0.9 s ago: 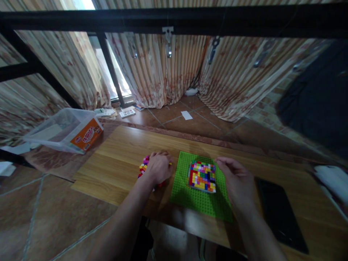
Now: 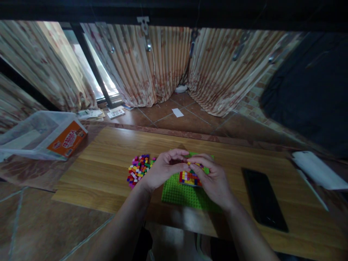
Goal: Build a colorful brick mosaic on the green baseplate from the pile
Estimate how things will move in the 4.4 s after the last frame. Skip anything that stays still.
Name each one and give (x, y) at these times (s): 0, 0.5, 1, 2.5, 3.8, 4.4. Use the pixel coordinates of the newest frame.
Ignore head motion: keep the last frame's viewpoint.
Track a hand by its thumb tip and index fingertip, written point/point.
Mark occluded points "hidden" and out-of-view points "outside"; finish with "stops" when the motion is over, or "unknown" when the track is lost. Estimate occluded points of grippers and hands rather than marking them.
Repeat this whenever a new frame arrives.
small yellow brick: (189, 164) (207, 164) (202, 164) hidden hidden hidden
left hand: (191, 167)/(190, 156) (179, 158)/(177, 155) (182, 163)/(182, 163) (178, 167)/(178, 159) (179, 164)/(178, 159) (179, 164)/(178, 160)
right hand: (191, 165)/(185, 163) (209, 164)/(207, 165) (201, 165)/(201, 164) (174, 168)/(170, 166) (178, 166)/(173, 166) (178, 166)/(175, 170)

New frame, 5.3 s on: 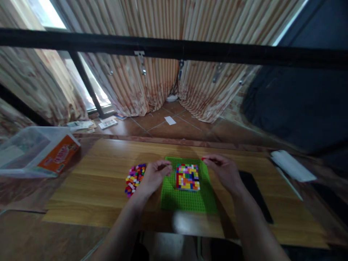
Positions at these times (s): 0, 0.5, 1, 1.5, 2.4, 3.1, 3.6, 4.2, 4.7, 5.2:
small red brick: (203, 159) (199, 169) (197, 167) hidden hidden hidden hidden hidden hidden hidden
left hand: (175, 167)/(173, 166) (179, 170)/(178, 167) (180, 171)/(180, 166) (158, 169)/(162, 169) (154, 176)/(158, 177) (155, 176)/(159, 174) (156, 176)/(161, 176) (176, 166)/(176, 169) (180, 167)/(179, 174) (177, 170)/(177, 172)
right hand: (203, 160)/(202, 161) (199, 170)/(199, 171) (197, 171)/(194, 167) (200, 172)/(198, 166) (201, 163)/(200, 161) (200, 163)/(200, 161) (200, 162)/(199, 161) (191, 166)/(189, 165) (182, 170)/(179, 170) (181, 172)/(180, 171)

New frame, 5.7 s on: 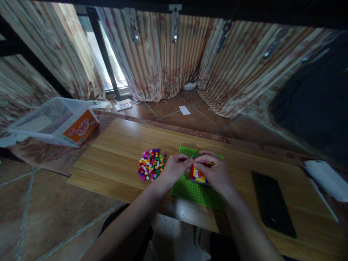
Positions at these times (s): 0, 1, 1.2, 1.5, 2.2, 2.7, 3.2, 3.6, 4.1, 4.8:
small pink brick: hidden hidden hidden hidden hidden (191, 163) (200, 158) (195, 162) hidden hidden
left hand: (195, 161)/(193, 166) (184, 155)/(184, 158) (168, 156)/(170, 157) (167, 164)/(170, 166) (178, 156)/(180, 157) (195, 161)/(193, 159) (190, 156)/(189, 159) (191, 161)/(192, 166) (192, 162)/(192, 168) (190, 153)/(187, 152)
right hand: (195, 162)/(195, 162) (205, 154)/(204, 155) (209, 153)/(208, 154) (208, 153)/(208, 154) (204, 155)/(202, 155) (195, 164)/(189, 160) (203, 158)/(199, 159) (197, 163)/(195, 164) (197, 161)/(196, 161) (197, 160)/(195, 159)

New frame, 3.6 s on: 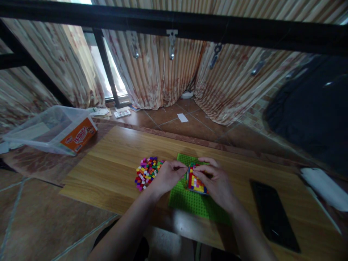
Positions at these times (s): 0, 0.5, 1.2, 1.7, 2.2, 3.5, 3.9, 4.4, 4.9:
small pink brick: hidden hidden (184, 167) (186, 169) (196, 169) hidden hidden hidden hidden
left hand: (189, 170)/(190, 175) (190, 171)/(190, 177) (188, 162)/(185, 161) (191, 164)/(189, 163) (186, 161)/(186, 163) (187, 167)/(188, 164) (142, 160)/(144, 161) (144, 160)/(145, 161) (149, 155)/(150, 157)
right hand: (195, 171)/(193, 173) (195, 170)/(194, 170) (195, 169)/(193, 168) (192, 173)/(187, 169) (200, 167)/(197, 167) (196, 172)/(198, 174) (207, 166)/(206, 168) stops

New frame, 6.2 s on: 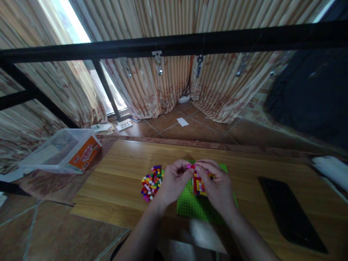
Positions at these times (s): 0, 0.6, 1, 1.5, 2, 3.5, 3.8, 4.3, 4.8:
small light pink brick: (194, 167) (209, 162) (203, 176) (201, 175) (202, 175) hidden hidden hidden hidden
small light pink brick: hidden hidden hidden hidden hidden (208, 165) (207, 176) stops
right hand: (198, 167)/(193, 167) (209, 164)/(205, 165) (206, 176)/(203, 178) (203, 176)/(204, 172) (202, 176)/(202, 170) (210, 167)/(205, 169) (209, 177)/(206, 177) (206, 175)/(206, 176) (205, 176)/(206, 177)

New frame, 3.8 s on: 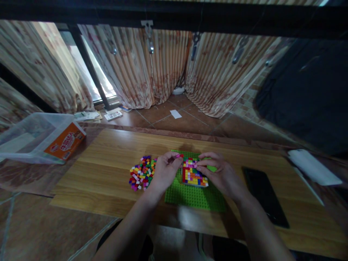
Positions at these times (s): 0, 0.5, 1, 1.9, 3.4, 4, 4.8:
small magenta brick: (180, 156) (180, 157) (179, 157) (180, 156) (177, 158) (179, 160) (191, 161)
left hand: (184, 159)/(182, 160) (185, 160)/(183, 161) (185, 160)/(183, 161) (184, 160)/(188, 159) (181, 161)/(180, 157) (182, 161)/(184, 161) (193, 163)/(195, 162)
right hand: (197, 166)/(195, 167) (194, 165)/(194, 166) (194, 166)/(195, 167) (186, 160)/(182, 161) (195, 166)/(197, 164) (195, 169)/(195, 165) (193, 163)/(190, 163)

